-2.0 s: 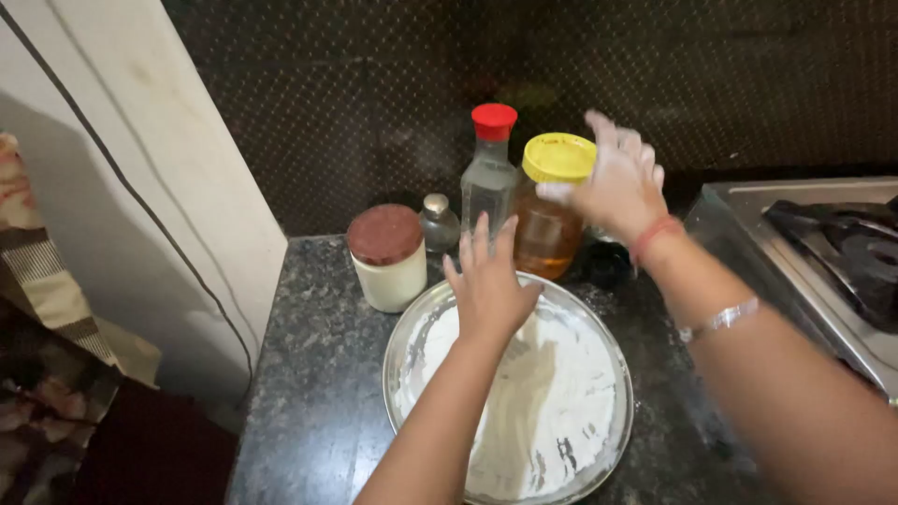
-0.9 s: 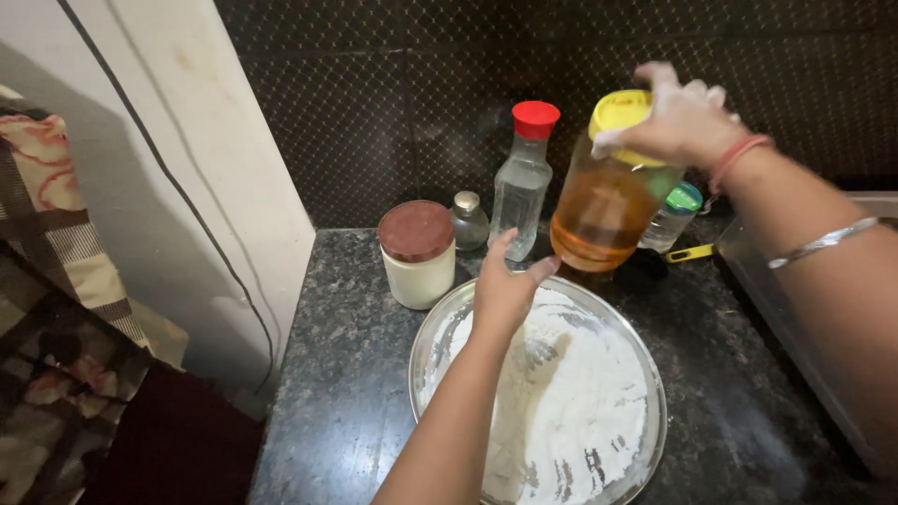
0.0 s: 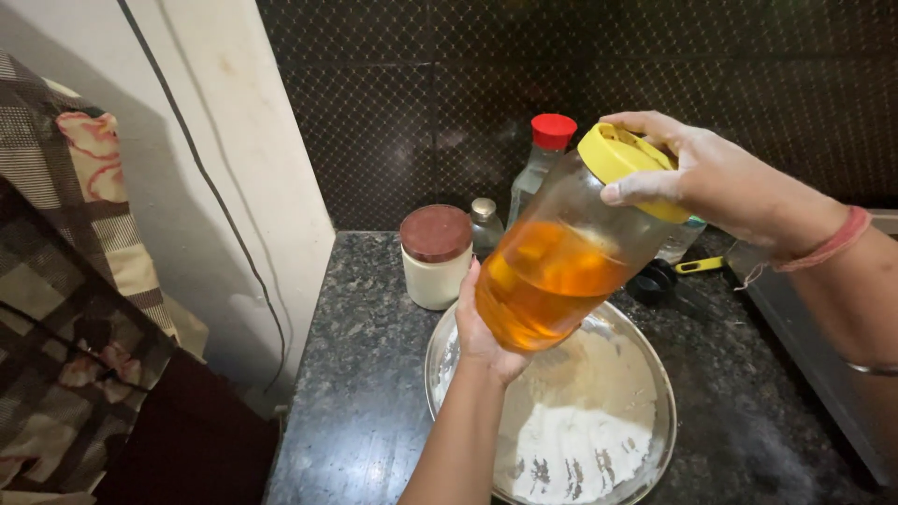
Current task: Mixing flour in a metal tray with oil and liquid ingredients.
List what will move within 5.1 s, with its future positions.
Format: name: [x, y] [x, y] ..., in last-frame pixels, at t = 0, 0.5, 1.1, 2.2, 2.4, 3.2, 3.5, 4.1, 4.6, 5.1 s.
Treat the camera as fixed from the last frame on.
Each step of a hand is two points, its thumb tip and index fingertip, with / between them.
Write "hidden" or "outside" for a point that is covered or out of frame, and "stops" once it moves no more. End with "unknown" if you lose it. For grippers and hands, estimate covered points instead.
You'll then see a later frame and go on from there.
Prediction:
clear jar of oil: [572, 247] [570, 266] [549, 266] [521, 256] [522, 262] [530, 264] [530, 259] [534, 259] [533, 266] [512, 261]
yellow jar lid: [631, 170] [622, 189] [608, 194] [581, 189] [584, 201] [601, 200] [602, 196] [609, 191] [621, 185] [638, 178]
left hand: [472, 263]/[531, 244] [469, 279]/[533, 263] [449, 276]/[495, 257] [422, 269]/[462, 248] [423, 276]/[464, 255] [430, 270]/[470, 254] [432, 264]/[474, 248] [437, 265]/[480, 250] [440, 263]/[493, 251] [427, 272]/[471, 247]
right hand: [608, 196]/[602, 132] [628, 253]/[577, 144] [598, 225]/[568, 142] [567, 199]/[555, 145] [605, 245]/[537, 144] [626, 246]/[544, 158] [603, 229]/[553, 130] [617, 245]/[551, 160] [646, 240]/[576, 158] [663, 156]/[624, 148]

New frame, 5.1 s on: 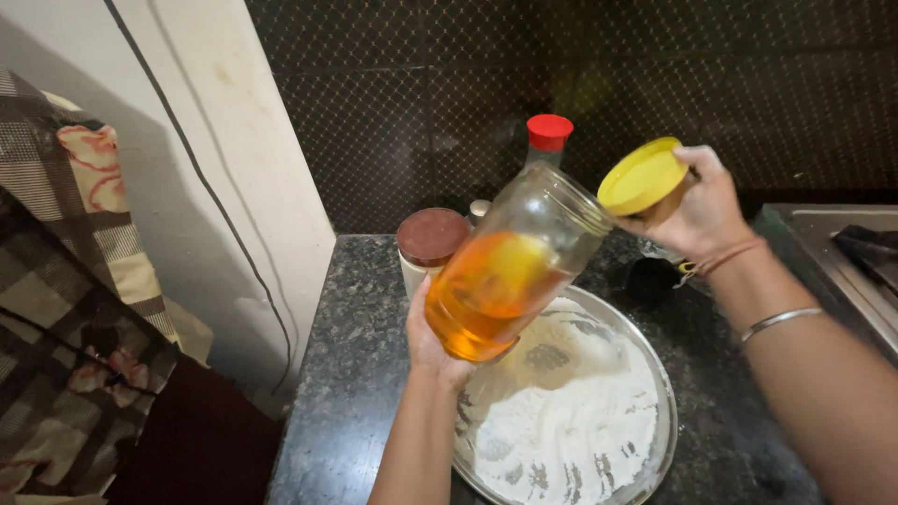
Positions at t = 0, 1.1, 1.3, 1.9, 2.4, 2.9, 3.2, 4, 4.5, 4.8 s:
clear jar of oil: [515, 264] [513, 269] [512, 267] [500, 272] [499, 287] [495, 291] stops
yellow jar lid: [644, 177] [623, 255] stops
black measuring cup: [651, 281] [651, 281] [666, 286] [655, 266] [702, 288] [709, 294] [706, 300] [708, 306] [701, 308] [697, 305]
left hand: [429, 275]/[473, 249] [424, 281]/[468, 261] [422, 282]/[465, 261] [409, 286]/[458, 268] [415, 286]/[446, 271] stops
right hand: [670, 154]/[630, 146] [658, 260]/[661, 258] [675, 294]/[691, 282] [668, 268]/[664, 260] [651, 277]/[642, 276] [642, 283]/[630, 276] [642, 291]/[628, 283] [640, 298]/[626, 291] stops

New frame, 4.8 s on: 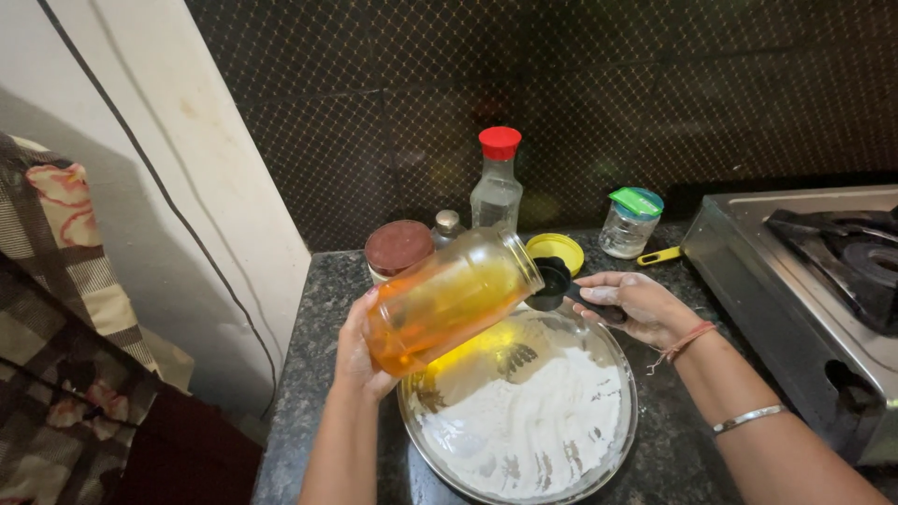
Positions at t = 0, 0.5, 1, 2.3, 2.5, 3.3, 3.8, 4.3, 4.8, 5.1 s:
clear jar of oil: [452, 300] [441, 283] [452, 290] [451, 292] [442, 282] [441, 288] [440, 293] [438, 294] stops
black measuring cup: [551, 282] [551, 274] [552, 278] [551, 273] [550, 270] [559, 254] [559, 251] [557, 270] [555, 274] [552, 277]
left hand: [374, 292]/[404, 283] [362, 297]/[404, 279] [370, 296]/[406, 281] [373, 298]/[409, 282] [364, 299]/[405, 280] [365, 306]/[406, 283] [362, 307]/[404, 288] [361, 313]/[399, 291] stops
right hand: [589, 289]/[575, 287] [596, 280]/[581, 278] [593, 282]/[581, 281] [594, 276]/[580, 274] [596, 275]/[580, 273] [604, 259]/[592, 256] [604, 258]/[592, 254] [602, 279]/[590, 274] [595, 286]/[586, 278] [593, 289]/[584, 281]

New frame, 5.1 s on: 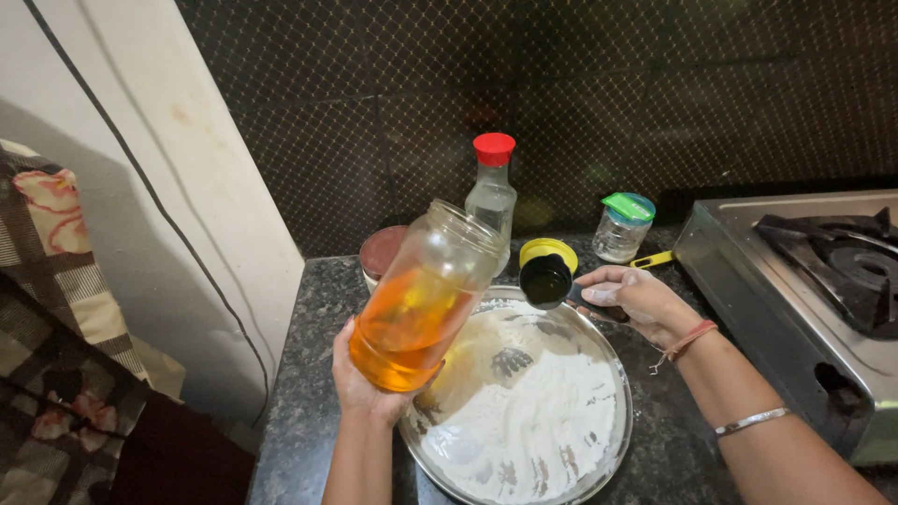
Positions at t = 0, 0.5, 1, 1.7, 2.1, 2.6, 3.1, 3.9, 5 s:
yellow jar lid: [547, 250] [547, 250] [547, 250] [547, 250] [547, 250] [547, 250] [547, 250] [476, 267] [356, 265]
black measuring cup: [546, 281] [542, 281] [543, 295] [550, 296] [591, 286] [603, 287] hidden hidden hidden
right hand: [586, 293]/[577, 285] [582, 294]/[574, 286] [586, 298]/[574, 292] [594, 301]/[579, 297] [626, 298]/[613, 293] [627, 305]/[621, 295] [566, 279]/[571, 260] [552, 270]/[555, 269] [496, 251]/[501, 206]

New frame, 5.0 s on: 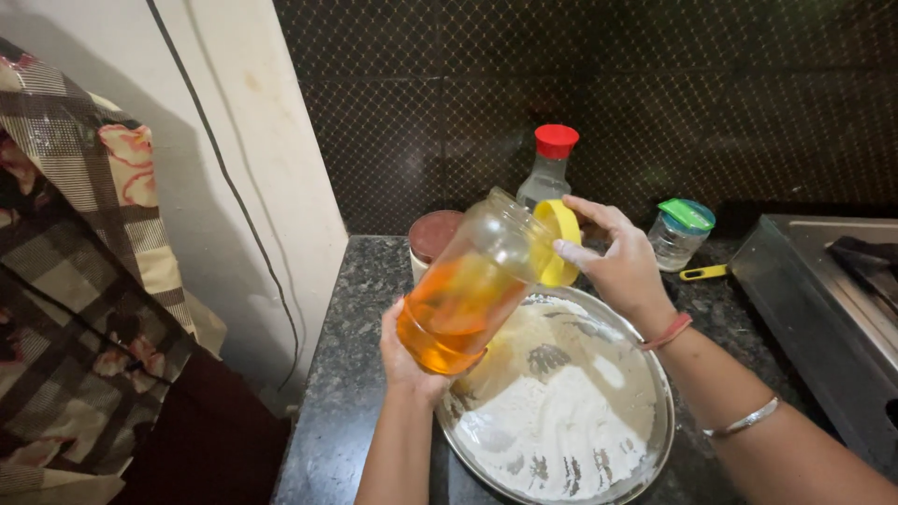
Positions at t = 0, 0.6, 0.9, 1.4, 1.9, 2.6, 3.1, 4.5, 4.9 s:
clear jar of oil: [473, 285] [485, 292] [503, 299] [509, 291] [516, 292] [532, 264] [548, 260] [612, 230] [603, 233]
yellow jar lid: [556, 243] [540, 220] [572, 244] [582, 235] [591, 242] [594, 195] [620, 194] [631, 165] [621, 173]
left hand: [400, 302]/[439, 280] [408, 301]/[449, 281] [420, 302]/[456, 287] [424, 292]/[461, 277] [430, 288]/[474, 273] [446, 274]/[485, 253] [454, 274]/[486, 252] [498, 227]/[509, 241] [478, 263]/[480, 259]
right hand: [560, 249]/[570, 203] [528, 248]/[522, 177] [537, 241]/[529, 203] [577, 248]/[569, 205] [568, 272]/[541, 199] [570, 214]/[559, 151] [590, 206]/[580, 140] [598, 188]/[637, 138] [589, 193]/[627, 147]

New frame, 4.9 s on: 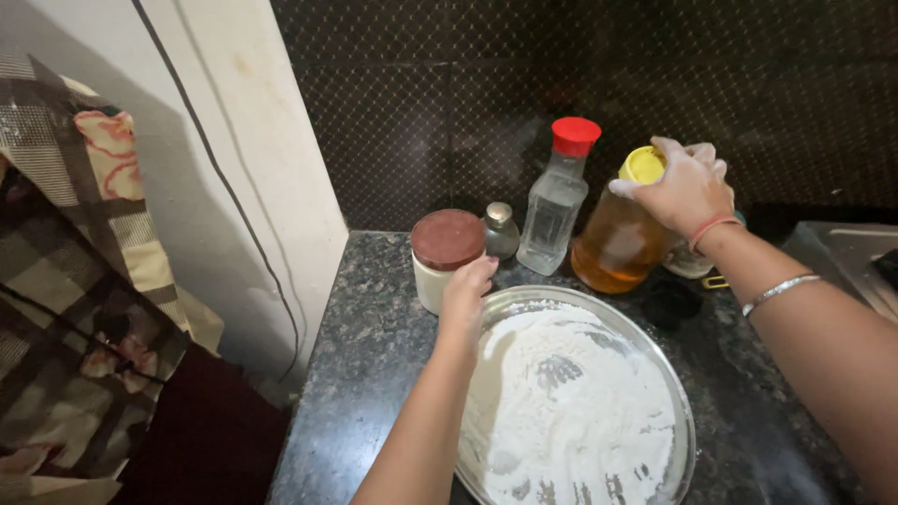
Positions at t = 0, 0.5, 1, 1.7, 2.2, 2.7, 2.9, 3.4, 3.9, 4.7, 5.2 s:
left hand: [488, 264]/[490, 259] [469, 328]/[461, 311] [450, 345]/[455, 320] stops
right hand: [611, 190]/[655, 140] [668, 202]/[677, 186] [555, 412]/[532, 397] [570, 411]/[551, 378] [570, 424]/[541, 383] [579, 392]/[557, 383] [577, 435]/[552, 420] [563, 414]/[551, 383] [553, 415]/[536, 380] [559, 404]/[559, 390] [547, 397]/[542, 367]

